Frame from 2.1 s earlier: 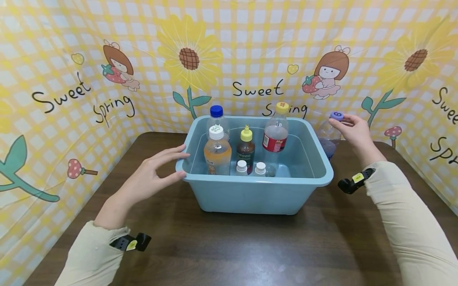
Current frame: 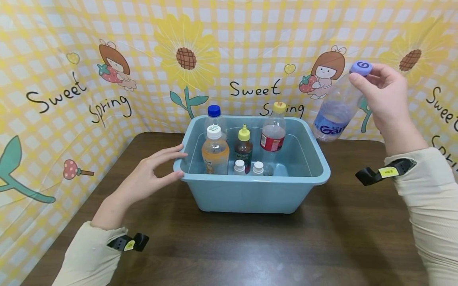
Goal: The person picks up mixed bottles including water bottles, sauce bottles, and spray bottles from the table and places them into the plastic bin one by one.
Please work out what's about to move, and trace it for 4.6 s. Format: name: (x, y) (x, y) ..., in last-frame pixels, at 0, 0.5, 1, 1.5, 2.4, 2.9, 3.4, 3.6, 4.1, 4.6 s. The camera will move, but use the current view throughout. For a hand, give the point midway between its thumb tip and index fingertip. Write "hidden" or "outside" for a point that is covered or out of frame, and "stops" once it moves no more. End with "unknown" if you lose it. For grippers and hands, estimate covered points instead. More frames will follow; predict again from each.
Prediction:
clear water bottle with purple cap and blue label: (340, 106) (344, 100) (336, 99) (322, 107) (296, 140) (293, 149) (289, 155) (288, 159) (285, 164) (286, 167)
right hand: (343, 74) (348, 65) (342, 63) (326, 72) (291, 109) (288, 122) (285, 133) (284, 138) (282, 144) (283, 149)

